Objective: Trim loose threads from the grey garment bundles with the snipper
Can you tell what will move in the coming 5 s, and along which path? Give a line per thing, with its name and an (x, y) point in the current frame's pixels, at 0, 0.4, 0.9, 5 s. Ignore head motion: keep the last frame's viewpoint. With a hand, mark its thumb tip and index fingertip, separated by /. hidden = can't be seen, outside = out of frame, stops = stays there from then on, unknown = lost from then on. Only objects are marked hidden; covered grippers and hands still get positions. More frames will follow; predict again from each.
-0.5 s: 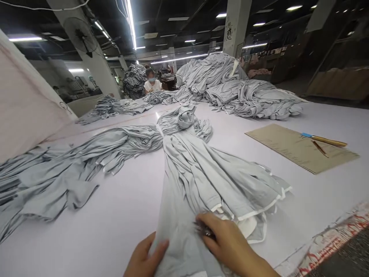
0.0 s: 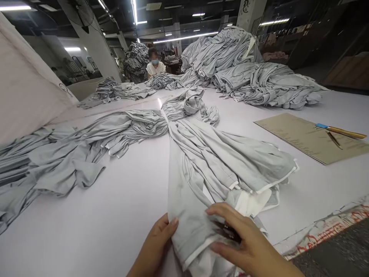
black thread snipper: (229, 231) (231, 236) (238, 241) (245, 248)
grey garment piece with white hem: (190, 219) (191, 221) (195, 214) (161, 168)
left hand: (183, 215)/(192, 214) (192, 240)/(183, 214) (202, 214)/(207, 242) (211, 223)/(203, 222)
right hand: (213, 235)/(206, 216) (220, 234)/(216, 236) (226, 237)/(229, 244) (231, 246)/(228, 241)

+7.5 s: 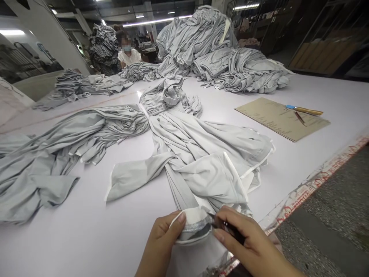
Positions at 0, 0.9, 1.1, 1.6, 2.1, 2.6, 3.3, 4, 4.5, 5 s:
black thread snipper: (225, 227) (215, 237) (215, 241) (263, 200) (246, 212) (228, 225) (217, 238) (217, 237) (229, 206) (215, 229)
grey garment piece with white hem: (187, 209) (185, 210) (186, 210) (157, 208) (134, 206) stops
grey garment piece with white hem: hidden hidden hidden hidden (196, 208) (193, 211) (195, 210) (194, 210) (195, 211) (189, 203)
left hand: (189, 212)/(198, 233) (190, 219)/(190, 247) (189, 218)/(189, 245) unknown
right hand: (212, 225)/(217, 235) (206, 237)/(210, 249) (206, 245)/(209, 248) (244, 194)/(240, 192) outside/(210, 273) (222, 231)/(217, 230) (212, 239)/(211, 246) (212, 237)/(211, 247) (218, 207)/(216, 210) (207, 230)/(214, 244)

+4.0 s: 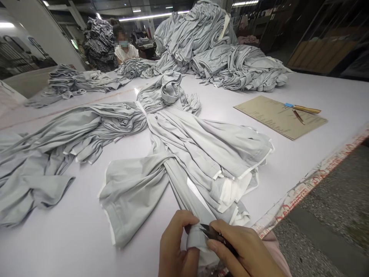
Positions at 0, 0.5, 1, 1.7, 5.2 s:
black thread snipper: (217, 237) (229, 205) (215, 229) (214, 233) (219, 238)
grey garment piece with white hem: (193, 209) (194, 211) (187, 203) (190, 203) (131, 195)
left hand: (189, 249)/(194, 227) (191, 221)/(195, 229) (192, 212)/(187, 239) (192, 217)/(193, 242) (196, 229)/(197, 223)
right hand: (211, 237)/(210, 247) (217, 207)/(215, 210) (206, 230)/(214, 244) (205, 237)/(215, 247) (211, 238)/(213, 249)

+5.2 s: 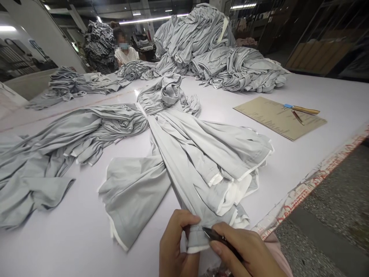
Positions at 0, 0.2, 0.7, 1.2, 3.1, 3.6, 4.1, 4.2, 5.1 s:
black thread snipper: (220, 240) (219, 239) (221, 241) (226, 228) (258, 202) (255, 211) (212, 210) (210, 214) (212, 235)
grey garment piece with white hem: (195, 206) (195, 206) (193, 205) (189, 202) (131, 183) stops
left hand: (197, 231)/(198, 225) (198, 231)/(198, 226) (198, 235)/(196, 223) (187, 207)/(189, 235) (166, 206)/(164, 195) unknown
right hand: (213, 239)/(214, 251) (216, 240)/(216, 254) (209, 245)/(212, 246) (213, 229)/(215, 232) (248, 203)/(247, 205) (243, 211)/(242, 216) (201, 210)/(198, 209) (203, 216)/(201, 220) (204, 235)/(209, 248)

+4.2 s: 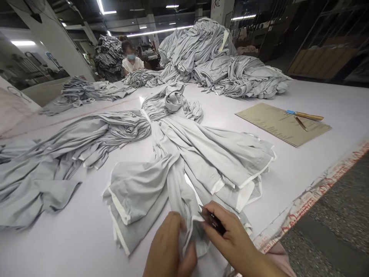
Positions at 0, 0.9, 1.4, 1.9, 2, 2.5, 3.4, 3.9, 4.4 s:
black thread snipper: (213, 220) (215, 241) (215, 242) (215, 229) (226, 211) (210, 236) (240, 224) (241, 228) (228, 220)
grey garment piece with white hem: (184, 208) (192, 210) (192, 211) (190, 209) (192, 211) (186, 210) (144, 206) (138, 208) (138, 208)
left hand: (188, 242)/(187, 238) (191, 231)/(196, 227) (192, 231)/(197, 229) (188, 229)/(190, 226) (189, 220)/(190, 231) (184, 211)/(186, 236) (134, 209)/(131, 221) (209, 184)/(211, 181) unknown
right hand: (206, 222)/(204, 226) (207, 241)/(211, 255) (207, 242)/(210, 251) (210, 229)/(207, 227) (214, 212)/(213, 213) (202, 238)/(209, 248) (224, 219)/(226, 224) (228, 226)/(233, 233) (207, 228)/(210, 216)

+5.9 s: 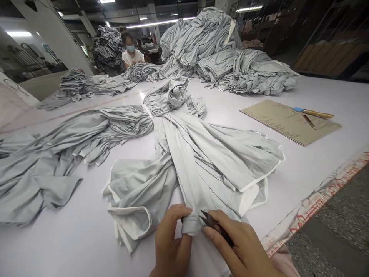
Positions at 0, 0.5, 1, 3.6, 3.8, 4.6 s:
black thread snipper: (215, 226) (210, 227) (216, 212) hidden (255, 248) (247, 216)
grey garment piece with white hem: (191, 196) (190, 196) (190, 193) (149, 184) stops
grey garment piece with white hem: hidden hidden hidden (221, 210) (210, 214) (209, 206)
left hand: (185, 219)/(190, 214) (184, 222)/(190, 215) (184, 214)/(187, 214) (216, 239)/(218, 235) (209, 248)/(209, 230) (209, 215)/(213, 232)
right hand: (207, 226)/(208, 235) (202, 229)/(207, 239) (206, 211)/(205, 213) unknown

